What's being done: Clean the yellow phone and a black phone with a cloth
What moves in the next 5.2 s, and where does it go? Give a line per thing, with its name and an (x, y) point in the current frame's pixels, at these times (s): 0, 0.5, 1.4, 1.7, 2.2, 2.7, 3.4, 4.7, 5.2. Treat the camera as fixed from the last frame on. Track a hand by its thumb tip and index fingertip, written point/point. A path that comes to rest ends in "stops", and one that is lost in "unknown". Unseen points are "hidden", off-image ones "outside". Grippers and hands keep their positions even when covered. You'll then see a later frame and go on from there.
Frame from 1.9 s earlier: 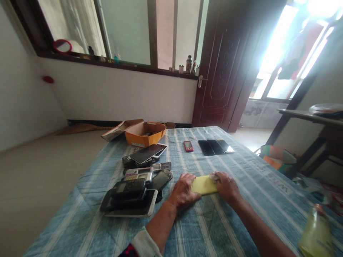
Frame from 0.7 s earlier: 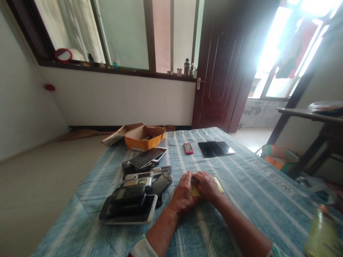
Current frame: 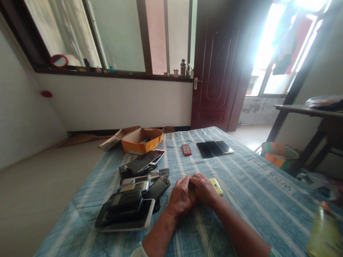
small whitish cloth: (191, 185) (194, 183) (192, 185) (192, 185) (205, 180) (203, 180) (199, 181) (194, 192) (200, 192)
left hand: (198, 199)/(192, 176) (198, 202)/(193, 178) (200, 200)/(193, 175) (200, 199)/(195, 179) (199, 203)/(193, 179) (198, 198)/(193, 176) (200, 203)/(195, 184) (195, 202)/(195, 180) (194, 208)/(195, 179)
right hand: (194, 185)/(189, 187) (199, 182)/(195, 185) (194, 184)/(190, 186) (195, 185)/(191, 188) (211, 180)/(206, 180) (194, 185)/(190, 188) (205, 182)/(200, 183) (197, 199)/(189, 200) (208, 199)/(200, 199)

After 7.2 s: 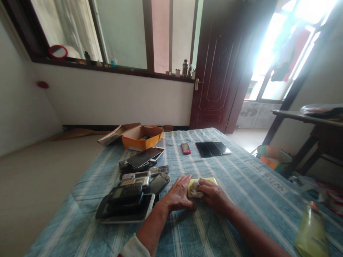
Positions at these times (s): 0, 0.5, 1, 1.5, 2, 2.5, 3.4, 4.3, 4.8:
small whitish cloth: (196, 189) (199, 188) (195, 188) (207, 187) (192, 188) (211, 187) (214, 193) (204, 194) (208, 189)
left hand: (194, 209)/(193, 176) (194, 208)/(194, 176) (194, 208)/(194, 176) (194, 206)/(194, 177) (193, 204)/(194, 178) (194, 201)/(195, 178) (194, 199)/(194, 180) (196, 197)/(196, 180) (198, 195)/(198, 178)
right hand: (201, 194)/(196, 196) (203, 193)/(199, 194) (197, 194)/(195, 195) (210, 191)/(205, 192) (193, 192)/(192, 195) (214, 191)/(210, 192) (220, 201)/(211, 202) (206, 193)/(205, 196) (210, 190)/(206, 193)

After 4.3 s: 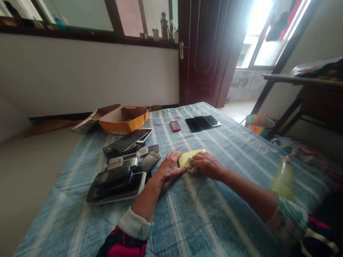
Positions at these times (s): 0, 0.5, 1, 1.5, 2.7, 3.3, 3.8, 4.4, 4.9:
small whitish cloth: (192, 166) (197, 161) (191, 164) (187, 164) (186, 160) (182, 158) (180, 161) (183, 157) (191, 148)
left hand: (185, 170)/(185, 155) (187, 167)/(186, 153) (187, 167)/(186, 153) (186, 166)/(186, 153) (187, 167)/(185, 153) (186, 168)/(179, 146) (184, 168)/(181, 151) (184, 170)/(184, 153) (184, 171)/(180, 152)
right hand: (194, 165)/(193, 167) (198, 162)/(195, 165) (194, 164)/(190, 166) (189, 165)/(185, 167) (188, 158)/(186, 162) (186, 158)/(183, 159) (180, 160)/(179, 162) (186, 158)/(184, 159) (195, 148)/(189, 146)

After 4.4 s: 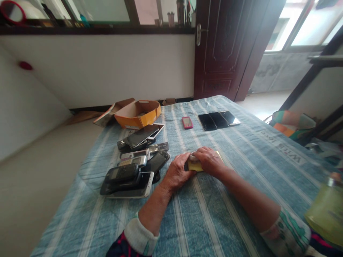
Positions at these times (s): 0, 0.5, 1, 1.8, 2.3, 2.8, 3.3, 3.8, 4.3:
small whitish cloth: (193, 158) (202, 149) (188, 160) (194, 154) (213, 154) (189, 158) (197, 157) (192, 158) (189, 161)
right hand: (196, 159)/(194, 159) (207, 149)/(200, 145) (188, 166)/(186, 165) (197, 157)/(195, 158) (216, 155)/(212, 152) (190, 162)/(186, 159) (200, 162)/(196, 160) (195, 162)/(193, 160) (192, 164)/(188, 160)

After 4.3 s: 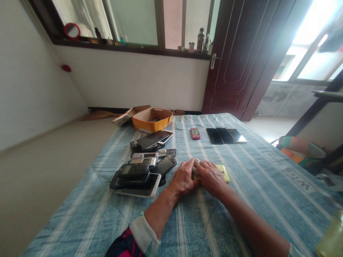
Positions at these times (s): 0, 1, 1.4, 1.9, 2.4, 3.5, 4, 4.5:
yellow phone with black screen: (213, 173) (206, 174) (213, 174) (214, 174) (210, 175) (209, 175) (209, 173) (208, 172)
small whitish cloth: (196, 170) (205, 167) (196, 171) (196, 173) (202, 170) (215, 170) (215, 170) (212, 172)
right hand: (198, 173)/(194, 169) (207, 170)/(205, 168) (200, 176)/(192, 169) (199, 174)/(191, 167) (210, 176)/(201, 168) (222, 175)/(215, 167) (220, 176)/(213, 167) (217, 177)/(210, 169)

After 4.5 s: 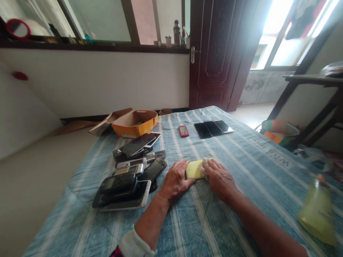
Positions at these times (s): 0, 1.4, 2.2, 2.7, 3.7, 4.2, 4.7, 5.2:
yellow phone with black screen: (200, 168) (194, 162) (193, 156) (192, 157) (192, 157) (190, 161) (192, 160) (192, 159)
small whitish cloth: (204, 168) (198, 153) (189, 153) (191, 160) (188, 155) (194, 155) (188, 162) (187, 161)
left hand: (193, 180)/(192, 163) (187, 158)/(187, 165) (179, 155)/(183, 161) (180, 158)/(184, 158) (183, 159)/(184, 158) (185, 171)/(183, 157) (191, 180)/(184, 156) (191, 179)/(181, 155)
right hand: (209, 172)/(202, 165) (201, 160)/(197, 149) (184, 166)/(180, 156) (189, 167)/(186, 158) (186, 165)/(182, 158) (194, 161)/(191, 154) (192, 168)/(185, 162) (190, 169)/(182, 166)

